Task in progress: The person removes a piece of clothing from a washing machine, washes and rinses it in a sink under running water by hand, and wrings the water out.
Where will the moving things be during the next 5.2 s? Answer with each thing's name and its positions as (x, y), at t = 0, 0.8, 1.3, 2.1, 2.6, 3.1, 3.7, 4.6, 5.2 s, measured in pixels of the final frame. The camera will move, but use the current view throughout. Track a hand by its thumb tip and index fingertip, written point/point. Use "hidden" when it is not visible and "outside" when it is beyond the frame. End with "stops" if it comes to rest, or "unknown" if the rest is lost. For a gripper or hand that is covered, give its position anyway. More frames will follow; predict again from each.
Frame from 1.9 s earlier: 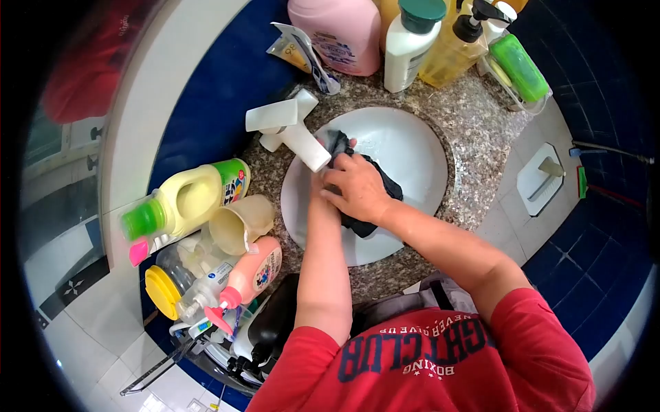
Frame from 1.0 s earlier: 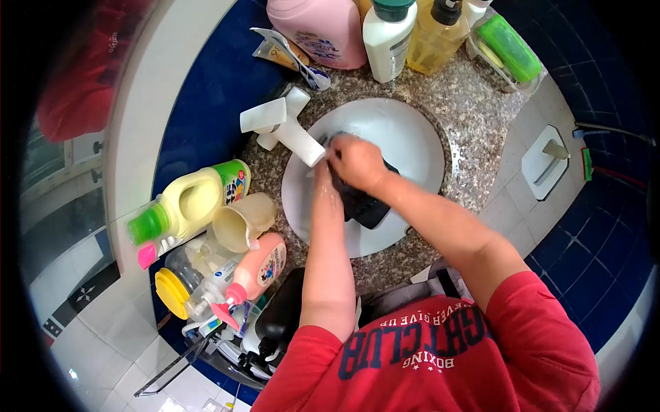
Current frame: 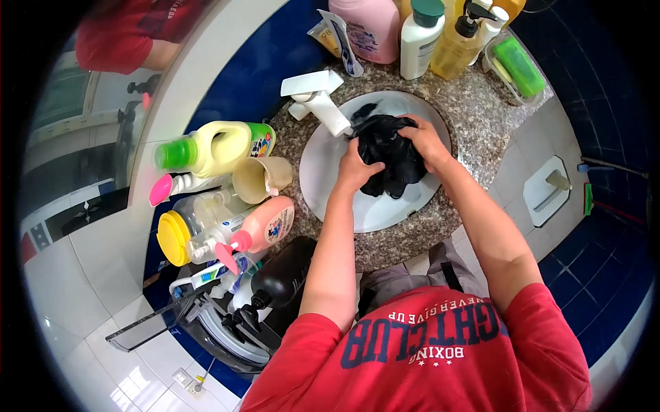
black wet garment: (391, 152) (368, 149) (369, 158) (382, 159) (386, 159) (395, 144) (396, 142) (382, 158) (400, 145)
left hand: (382, 166)/(358, 136) (318, 155)/(311, 146) (323, 163)/(307, 152) (341, 138)/(331, 128) (345, 139)/(336, 127) (336, 126)/(351, 122) (344, 121)/(354, 121) (327, 140)/(329, 136) (343, 128)/(358, 128)
right hand: (400, 131)/(394, 121) (365, 183)/(354, 145) (399, 154)/(395, 139) (360, 152)/(366, 120) (359, 148)/(365, 116) (350, 171)/(344, 152) (343, 150)/(343, 142) (370, 158)/(366, 136) (352, 145)/(356, 135)

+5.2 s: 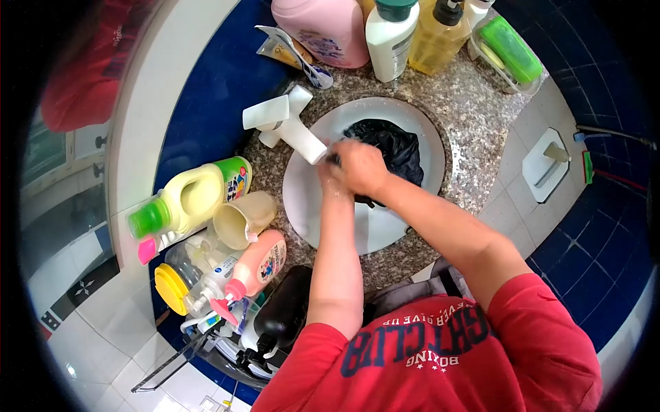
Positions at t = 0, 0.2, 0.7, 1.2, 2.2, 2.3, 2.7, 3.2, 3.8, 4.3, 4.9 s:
black wet garment: (387, 157) (375, 166) (379, 169) (367, 158) (358, 174) (360, 177) (357, 185) (357, 177) (361, 189) (357, 178) (348, 176)
left hand: (321, 146)/(338, 144) (319, 145)/(332, 137) (321, 139)/(331, 136) (338, 170)/(316, 145) (323, 163)/(325, 150) (327, 160)/(331, 148) (317, 141)/(336, 133) (323, 142)/(333, 141) (317, 140)/(329, 140) (312, 156)/(330, 140) (291, 181)/(313, 165)
right hand: (333, 166)/(337, 154) (340, 134)/(348, 127) (331, 134)/(343, 128) (355, 116)/(348, 117) (355, 123)/(368, 115) (348, 126)/(352, 128) (340, 195)/(339, 176) (343, 129)/(349, 118) (319, 157)/(325, 151) (363, 132)/(372, 140) (332, 148)/(332, 127)

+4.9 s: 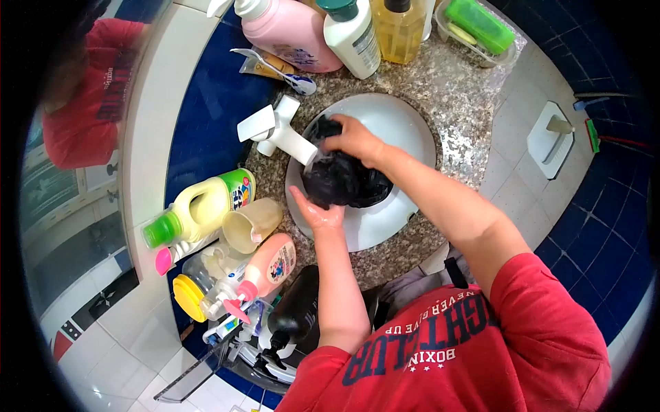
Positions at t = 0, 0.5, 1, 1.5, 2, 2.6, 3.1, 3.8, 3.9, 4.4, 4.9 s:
black wet garment: (343, 173) (363, 159) (340, 159) (341, 176) (352, 177) (348, 177) (370, 162) (343, 173) (339, 173) (334, 171) (334, 175)
left hand: (290, 184)/(311, 167) (313, 158)/(334, 143) (308, 166)/(320, 146) (296, 187)/(319, 172) (312, 163)/(333, 151) (312, 173)/(322, 161) (310, 158)/(328, 147) (320, 177)/(326, 166) (313, 179)/(323, 166) (318, 178)/(318, 174) (293, 182)/(318, 163)
right hand: (323, 148)/(322, 129) (317, 167)/(326, 161) (343, 138)/(365, 125) (335, 163)/(327, 139) (320, 181)/(332, 173) (325, 165)/(323, 151) (327, 187)/(327, 177) (316, 124)/(320, 130) (327, 124)/(343, 131) (336, 128)/(330, 145) (332, 177)/(327, 147)

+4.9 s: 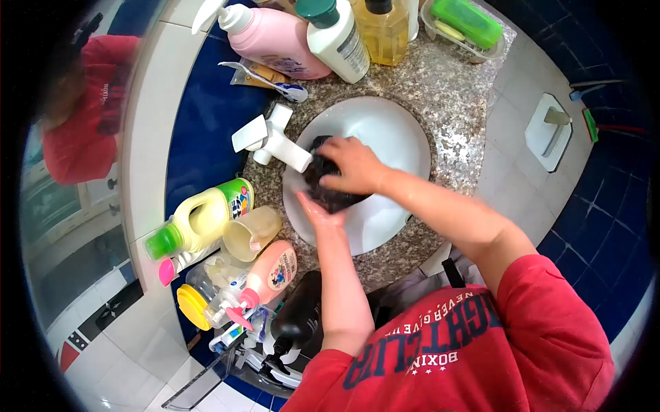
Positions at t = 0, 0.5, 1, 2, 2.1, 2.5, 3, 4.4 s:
black wet garment: (330, 180) (339, 186) (348, 192) (352, 211) (355, 211) (338, 211) (344, 207) (345, 238)
left hand: (290, 189)/(314, 169) (315, 165)/(329, 156) (324, 177)/(335, 172) (324, 204)/(341, 195) (323, 204)/(340, 194) (311, 207)/(329, 193) (320, 200)/(340, 184) (277, 283)/(256, 267)
right hand: (327, 183)/(321, 154) (323, 174)/(325, 164) (330, 176)/(318, 153) (375, 193)/(376, 176) (397, 202)/(401, 190) (417, 219)/(419, 215) (413, 219)/(414, 215) (399, 217)/(379, 178)

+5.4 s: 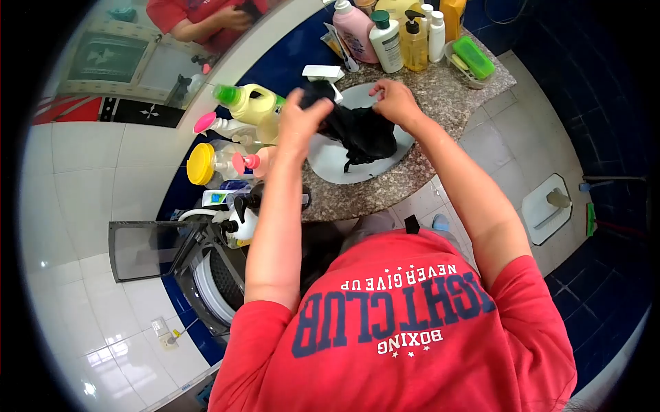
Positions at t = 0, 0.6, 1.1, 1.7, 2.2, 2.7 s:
black wet garment: (355, 128) (362, 99) (358, 121) (367, 129) (371, 135) (375, 137)
left hand: (329, 101)/(321, 96) (322, 63)/(319, 61) (324, 109)/(330, 99) (337, 151)/(330, 148) (364, 189)/(358, 180) (364, 190)/(359, 180)
right hand: (378, 106)/(375, 96) (279, 21)/(260, 11) (394, 133)/(388, 104) (414, 125)/(417, 116) (407, 145)/(405, 134) (414, 141)/(405, 131)

